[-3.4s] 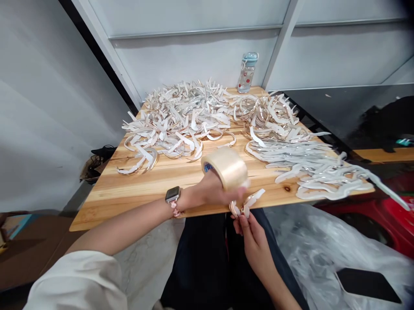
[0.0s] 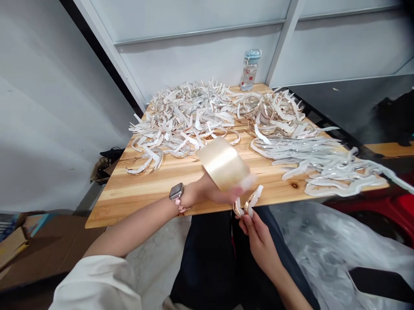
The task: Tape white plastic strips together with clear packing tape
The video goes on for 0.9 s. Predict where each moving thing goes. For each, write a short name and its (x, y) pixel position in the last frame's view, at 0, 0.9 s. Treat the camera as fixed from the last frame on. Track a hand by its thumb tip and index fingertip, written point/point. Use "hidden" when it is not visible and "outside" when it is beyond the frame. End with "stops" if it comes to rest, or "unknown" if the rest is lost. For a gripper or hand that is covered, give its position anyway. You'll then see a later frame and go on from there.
small bunch of curved white plastic strips: (246, 205) (259, 203)
right hand: (244, 215)/(236, 220) (261, 213)/(260, 227)

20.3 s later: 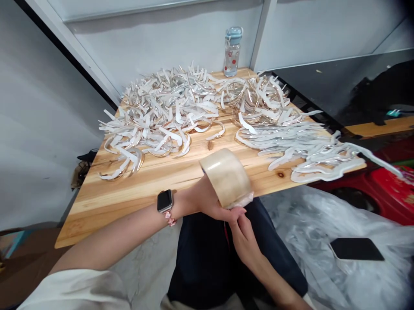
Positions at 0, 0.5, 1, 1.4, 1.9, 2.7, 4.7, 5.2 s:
clear packing tape roll: (226, 177) (222, 175) (201, 153) (220, 172) (218, 173) (216, 176) (192, 157) (221, 174)
left hand: (242, 220)/(247, 206) (238, 199)/(231, 193) (226, 171)/(226, 168) (233, 203)/(231, 185) unknown
right hand: (229, 216)/(226, 213) (230, 211)/(218, 218) (276, 86)/(268, 96) (224, 92)/(219, 80) (186, 127)/(188, 121) (187, 120)/(189, 113) unknown

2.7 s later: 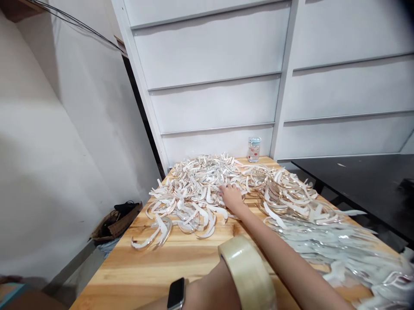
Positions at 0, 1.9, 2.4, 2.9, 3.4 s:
clear packing tape roll: (247, 276) (224, 244) (253, 277) (261, 297) (244, 269)
left hand: outside/(274, 301) (229, 224)/(247, 239) outside outside outside

